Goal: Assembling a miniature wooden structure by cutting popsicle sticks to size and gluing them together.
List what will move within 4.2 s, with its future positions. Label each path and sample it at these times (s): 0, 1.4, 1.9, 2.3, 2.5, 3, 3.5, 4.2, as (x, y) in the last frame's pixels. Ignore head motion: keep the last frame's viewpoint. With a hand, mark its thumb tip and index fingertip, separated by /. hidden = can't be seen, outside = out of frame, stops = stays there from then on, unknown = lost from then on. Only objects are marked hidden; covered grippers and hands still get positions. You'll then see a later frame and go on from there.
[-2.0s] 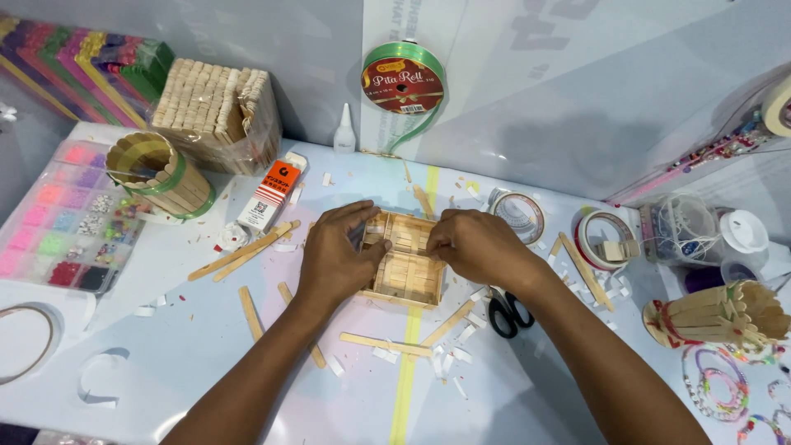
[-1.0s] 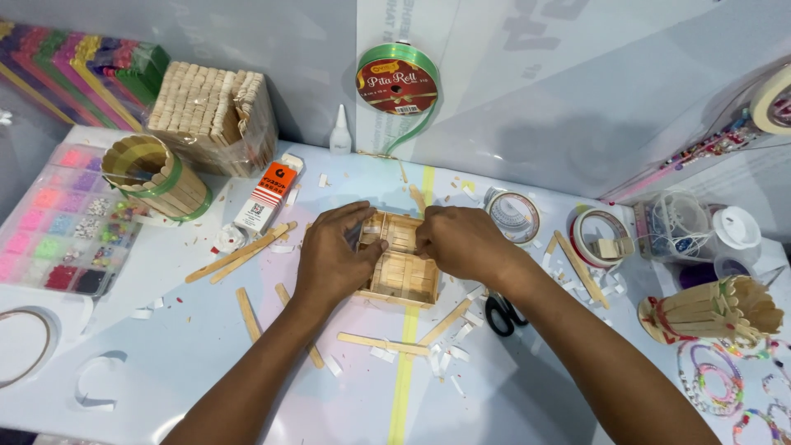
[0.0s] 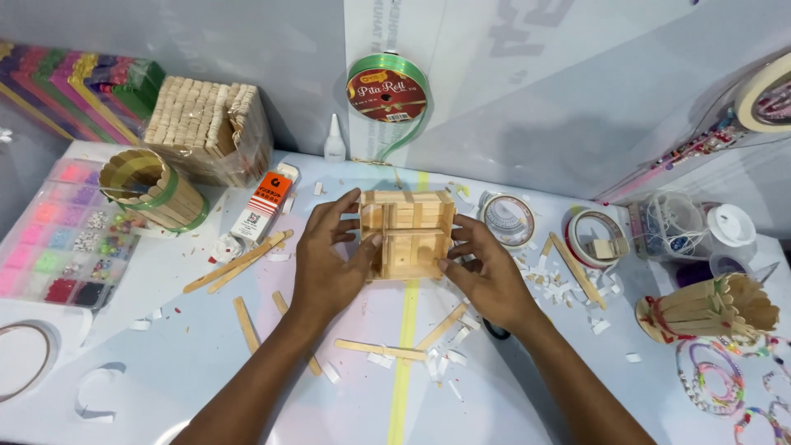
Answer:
short popsicle stick piece: (414, 231) (411, 240) (408, 238) (409, 238) (426, 233) (468, 220) (446, 240) (449, 238)
left hand: (375, 238)/(355, 192) (383, 233)/(368, 193) (388, 234)/(374, 196) (385, 232)/(372, 197) (381, 229)/(366, 196) (382, 230)/(366, 190) stops
right hand: (444, 265)/(452, 217) (438, 257)/(454, 214) (402, 243)/(398, 246) (404, 242)/(402, 247) (404, 248)/(400, 250) (486, 226)/(473, 223) (456, 246)/(452, 236) (464, 242)/(457, 231)

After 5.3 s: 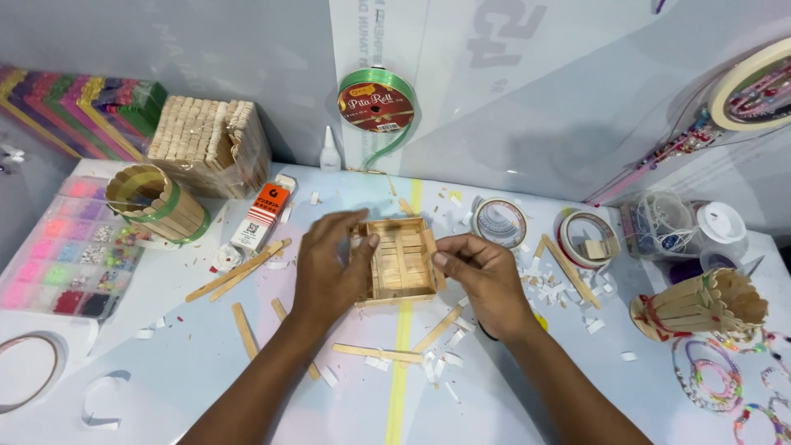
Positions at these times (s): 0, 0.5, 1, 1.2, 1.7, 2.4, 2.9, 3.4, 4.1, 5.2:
short popsicle stick piece: (433, 257) (387, 274) (386, 250) (387, 251) (400, 268) (407, 281) (406, 282) (407, 281) (406, 282) (402, 275)
black-handled scissors: (486, 329) (486, 329) (479, 292) (476, 293) (454, 305) (438, 315) (437, 316) (437, 315) (435, 312) (449, 284)
left hand: (372, 237)/(367, 212) (384, 251)/(389, 253) (386, 254)/(391, 250) (388, 255)/(393, 255) (402, 272)/(408, 274) (411, 282)/(417, 281) (412, 283)/(418, 284) (412, 283)/(419, 283) (411, 283)/(417, 282) (391, 256)/(391, 247)
right hand: (435, 255)/(433, 245) (447, 274)/(440, 261) (487, 325)/(490, 311) (486, 318)/(485, 303) (457, 336)/(453, 302) (443, 350)/(436, 318) (442, 349)/(434, 317) (442, 347)/(434, 314) (440, 347)/(435, 313) (459, 286)/(453, 279)

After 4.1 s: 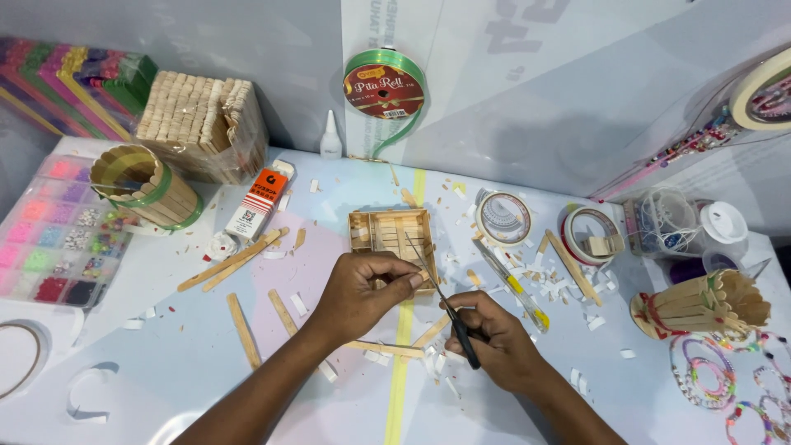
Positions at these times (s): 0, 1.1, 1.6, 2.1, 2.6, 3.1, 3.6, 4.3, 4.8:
short popsicle stick piece: (414, 277) (410, 269) (398, 238) (396, 239) (396, 241) (397, 239) (404, 240) (392, 242) hidden
black-handled scissors: (449, 310) (468, 283) (479, 299) stops
left hand: (419, 278)/(426, 277) (400, 250)/(399, 240) (353, 225)/(370, 213) (362, 245)/(376, 235) (364, 240)/(376, 233) (369, 238)/(374, 231) stops
right hand: (445, 342)/(441, 308) (467, 281)/(461, 273) (425, 236)/(417, 237) (422, 236)/(417, 241) (420, 238)/(416, 241) (424, 240)/(418, 241) (435, 235)/(425, 236) (411, 246)/(410, 247) (398, 247)/(396, 248)

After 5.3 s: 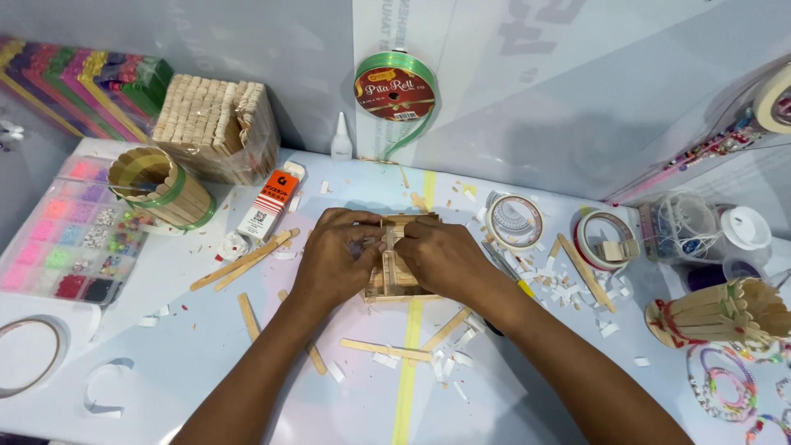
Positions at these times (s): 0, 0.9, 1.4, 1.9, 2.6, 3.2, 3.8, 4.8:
popsicle-stick box with compartments: (403, 257) (401, 258) (404, 258) (404, 259) (406, 260) (414, 225) (419, 234) (439, 235)
short popsicle stick piece: hidden hidden (408, 251) (405, 252) (414, 254) (427, 216) (431, 227) hidden
left hand: (376, 247)/(385, 235) (378, 247)/(381, 223) (378, 248)/(381, 224) (380, 249)/(381, 224) (367, 226)/(353, 224) (393, 237)/(366, 196) (405, 251)/(368, 208) (415, 262)/(379, 200)
right hand: (407, 249)/(405, 256) (407, 250)/(411, 255) (427, 244)/(429, 244) (423, 249)/(432, 251) (460, 243)/(456, 251) (460, 262)/(468, 212) (456, 266)/(470, 221) (472, 264)/(487, 221)

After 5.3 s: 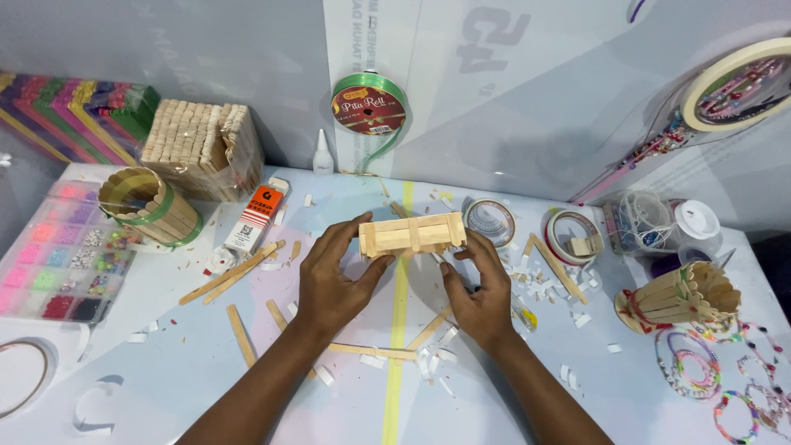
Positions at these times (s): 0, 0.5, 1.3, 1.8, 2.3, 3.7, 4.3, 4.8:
popsicle-stick box with compartments: (412, 235) (390, 237) (432, 246) (432, 261) (428, 274) (428, 285) stops
short popsicle stick piece: hidden hidden (432, 235) (434, 250) (429, 263) (427, 275) stops
left hand: (388, 256)/(369, 215) (383, 257)/(352, 206) (423, 286)/(399, 241) (419, 308)/(390, 269) (401, 275)/(398, 214) (433, 244)/(428, 246) (432, 244)/(429, 245) (432, 244)/(435, 231)
right hand: (448, 263)/(456, 227) (442, 270)/(450, 234) (455, 259)/(489, 214) (470, 250)/(474, 219) (469, 248)/(456, 238) (447, 248)/(443, 243) stops

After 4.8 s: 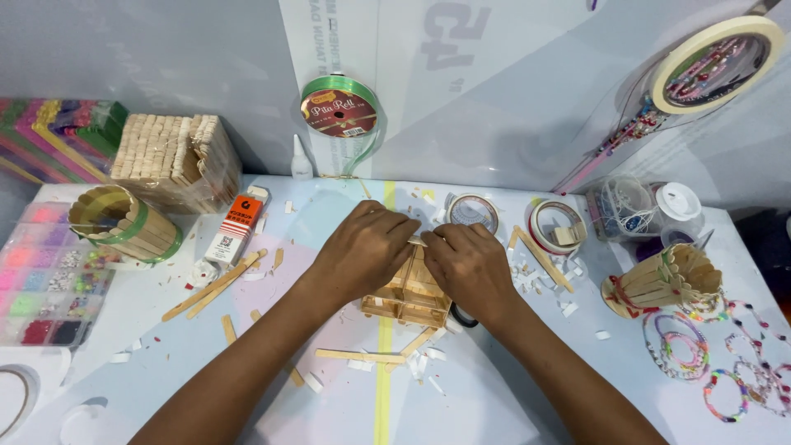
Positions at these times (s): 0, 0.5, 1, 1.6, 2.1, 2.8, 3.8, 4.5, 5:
popsicle-stick box with compartments: (410, 283) (409, 284) (411, 284) (411, 285) (412, 281) (413, 280) (414, 286) (416, 273) (415, 265)
left hand: (412, 243)/(414, 230) (412, 241)/(407, 243) (414, 242)/(403, 243) (411, 246)/(402, 245) (398, 248)/(412, 199) (384, 255)/(390, 209) (393, 240)/(390, 218) (405, 254)/(400, 217) (414, 271)/(413, 222)

